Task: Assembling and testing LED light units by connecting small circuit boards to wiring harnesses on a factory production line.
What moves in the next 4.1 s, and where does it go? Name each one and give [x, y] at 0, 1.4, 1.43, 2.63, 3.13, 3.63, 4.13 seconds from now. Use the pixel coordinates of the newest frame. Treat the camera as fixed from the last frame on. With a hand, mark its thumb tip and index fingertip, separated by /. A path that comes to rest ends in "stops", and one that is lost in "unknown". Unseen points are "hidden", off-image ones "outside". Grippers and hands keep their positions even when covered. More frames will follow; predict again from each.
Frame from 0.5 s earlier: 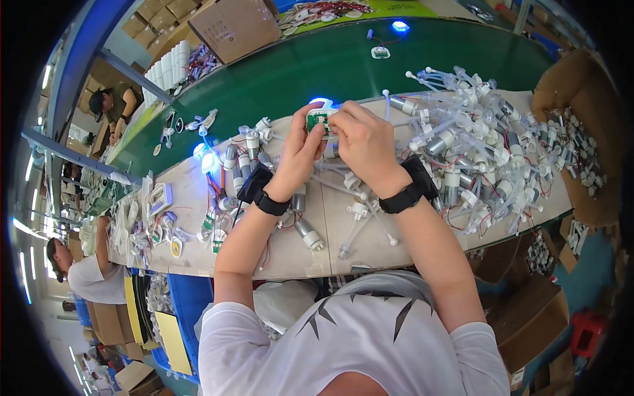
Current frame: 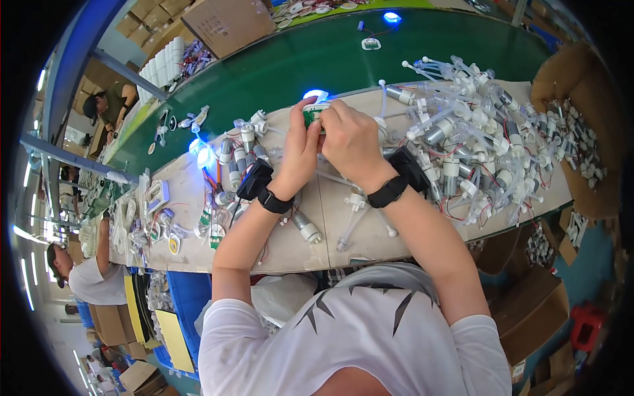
green circuit board in white round housing: [314, 115] [296, 70] [297, 69] [254, 68] stops
small pump motor with clear tubes: hidden [269, 58] [267, 58] [229, 63] stops
green circuit board in white round housing: [371, 44] [371, 44] [371, 44] [348, 37] [327, 33] [271, 104] [283, 108]
small pump motor with clear tubes: hidden hidden hidden [349, 120] [353, 124] [322, 133] [323, 134]
left hand: [320, 122]/[316, 97] [293, 70]/[290, 64] [297, 72]/[295, 66] [357, 46]/[340, 42] [333, 53]/[325, 37] [314, 120]/[314, 90] [314, 116]/[315, 95]
right hand: [326, 124]/[327, 123] [508, 134]/[509, 116] [506, 133]/[507, 114] [350, 82]/[341, 73] [353, 83]/[351, 81] [327, 105]/[325, 105] [329, 110]/[328, 108]

